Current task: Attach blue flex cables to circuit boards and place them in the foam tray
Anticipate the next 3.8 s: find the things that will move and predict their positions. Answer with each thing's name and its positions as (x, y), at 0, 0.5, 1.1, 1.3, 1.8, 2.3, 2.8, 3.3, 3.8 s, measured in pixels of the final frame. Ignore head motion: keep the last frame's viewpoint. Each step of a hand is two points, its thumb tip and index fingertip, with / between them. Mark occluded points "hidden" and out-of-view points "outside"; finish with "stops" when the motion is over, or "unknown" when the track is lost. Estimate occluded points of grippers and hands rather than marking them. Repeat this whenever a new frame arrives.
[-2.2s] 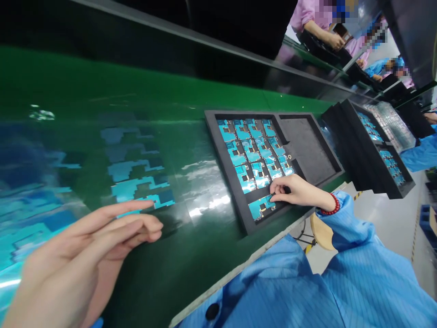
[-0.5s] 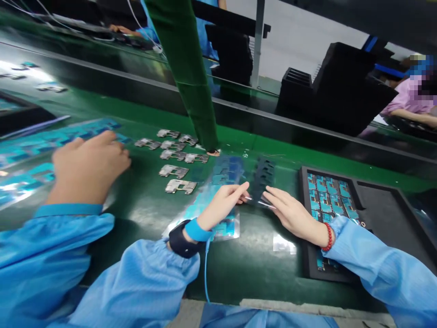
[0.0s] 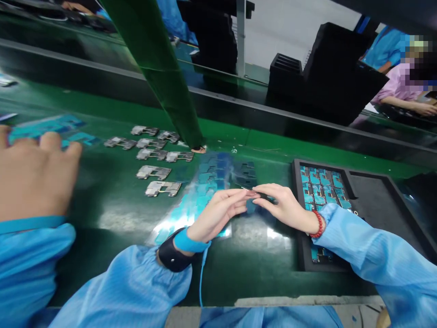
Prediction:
circuit board: (163, 189) (163, 189) (163, 189) (163, 189) (164, 188) (166, 187) (257, 192) (266, 200) (274, 210)
blue flex film piece: (251, 197) (257, 208) (260, 209) (264, 211) (280, 213) (280, 212) (284, 201) (280, 209) (275, 214)
narrow clear sheet of blue films: (244, 179) (254, 184) (261, 191) stops
left hand: (251, 192)/(252, 196) (245, 191)/(243, 199) (253, 207)/(254, 205) (262, 215)/(261, 220) (186, 176)/(182, 176) (179, 179)/(166, 179) (257, 184)/(253, 179) (265, 199)/(264, 190) (271, 218)/(271, 201)
right hand: (253, 201)/(250, 192) (255, 204)/(249, 206) (271, 203)/(273, 210) (277, 204)/(272, 197) (299, 213)/(298, 216) (301, 212)/(301, 215) (305, 200)/(304, 203) (294, 205)/(297, 206) (288, 207)/(292, 210)

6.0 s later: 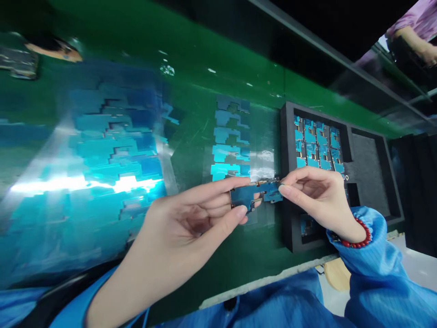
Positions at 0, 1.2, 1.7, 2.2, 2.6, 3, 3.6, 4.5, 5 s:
circuit board: (256, 194) (264, 199) (341, 210) (330, 218) (341, 237) stops
blue flex film piece: (256, 194) (264, 199) (341, 210) (330, 218) (341, 237) stops
blue flex film piece: hidden hidden hidden hidden hidden (124, 157) (125, 140) (217, 177) (231, 199)
right hand: (279, 189)/(284, 191) (284, 189)/(280, 176) (352, 203)/(343, 202) (345, 215)/(350, 219) (212, 160)/(211, 151) (141, 164)/(132, 157) (154, 158)/(138, 143) (215, 169)/(236, 168) (262, 191)/(258, 197)

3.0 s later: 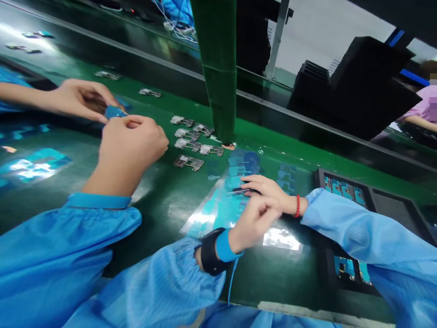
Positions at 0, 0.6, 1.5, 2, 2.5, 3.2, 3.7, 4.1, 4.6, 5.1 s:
circuit board: (188, 163) (188, 163) (188, 163) (193, 159) (197, 156) (306, 213) stops
blue flex film piece: (238, 190) (251, 183) (290, 203) (294, 216) (313, 224) (310, 213) (305, 216) stops
left hand: (278, 209)/(265, 219) (255, 177)/(240, 176) (282, 194)/(277, 204) (216, 156)/(204, 147) (206, 156)/(201, 154) (299, 208)/(293, 200) (288, 216)/(294, 210) (287, 218)/(295, 208) (287, 218)/(297, 211) (289, 217)/(298, 207)
right hand: (244, 195)/(239, 191) (260, 192)/(250, 185) (294, 197)/(295, 201) (310, 214)/(308, 217) (328, 223)/(321, 225) (323, 213)/(322, 213) (319, 214)/(318, 217) (316, 215)/(316, 216) stops

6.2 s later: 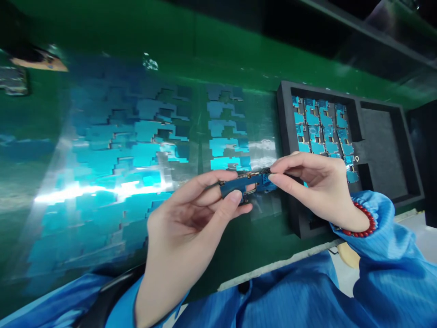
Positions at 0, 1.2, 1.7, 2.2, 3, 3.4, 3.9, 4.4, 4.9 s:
circuit board: (247, 185) (364, 110) (366, 126) (360, 128) (365, 126) stops
blue flex film piece: (247, 185) (364, 110) (366, 126) (360, 128) (365, 126) stops
blue flex film piece: hidden (235, 160) (235, 160) (235, 160) (217, 148) (198, 154) (211, 170) hidden (260, 169)
narrow clear sheet of blue films: (229, 140) (229, 140) (229, 140) (229, 140) (219, 129) (206, 126) (217, 137) (238, 150) (238, 150)
right hand: (271, 180)/(272, 176) (379, 119)/(370, 121) (377, 115)/(372, 117) (358, 131)/(357, 122) (233, 149)/(230, 142) (234, 159)/(212, 155) (227, 179)/(236, 182) (238, 155)/(230, 141) (291, 127)/(279, 119)

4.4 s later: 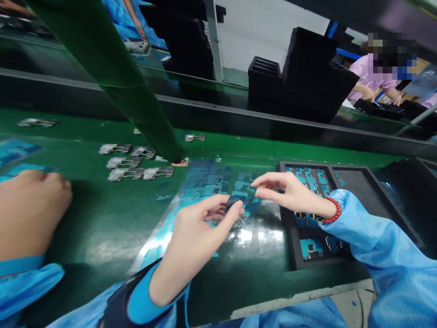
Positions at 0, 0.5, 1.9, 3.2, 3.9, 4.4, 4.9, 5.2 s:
circuit board: (195, 138) (195, 138) (195, 138) hidden (273, 225) (281, 230) stops
blue flex film piece: (242, 201) (262, 200) (280, 182) (304, 193) (286, 212) (282, 216) stops
left hand: (243, 205)/(238, 211) (260, 202)/(253, 208) (267, 190)/(266, 182) unknown
right hand: (255, 196)/(252, 192) (273, 186)/(270, 183) (298, 180)/(297, 183) (318, 197)/(313, 200) (298, 208)/(301, 208) (296, 212)/(298, 211) (297, 212)/(298, 213) (295, 214)/(296, 217)

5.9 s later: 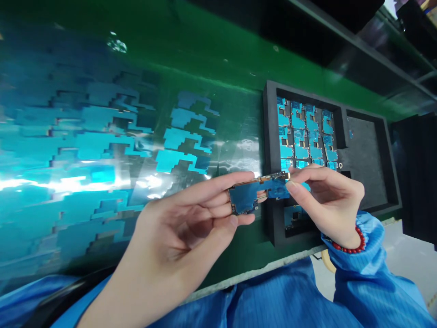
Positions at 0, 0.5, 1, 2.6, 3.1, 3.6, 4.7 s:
circuit board: hidden (258, 191) (259, 188) (358, 165) (373, 133) (366, 137) (392, 134)
blue flex film piece: (259, 193) (258, 192) (258, 190) (344, 163) (371, 133) (365, 137) (392, 134)
narrow clear sheet of blue films: (186, 140) (186, 140) (186, 140) (186, 140) (186, 140) (186, 140) (160, 143)
right hand: (288, 186)/(290, 190) (287, 186)/(289, 190) (285, 186)/(288, 189) (336, 158)/(321, 155) (382, 116)/(374, 123) (349, 141)/(351, 130) (209, 142)/(184, 137)

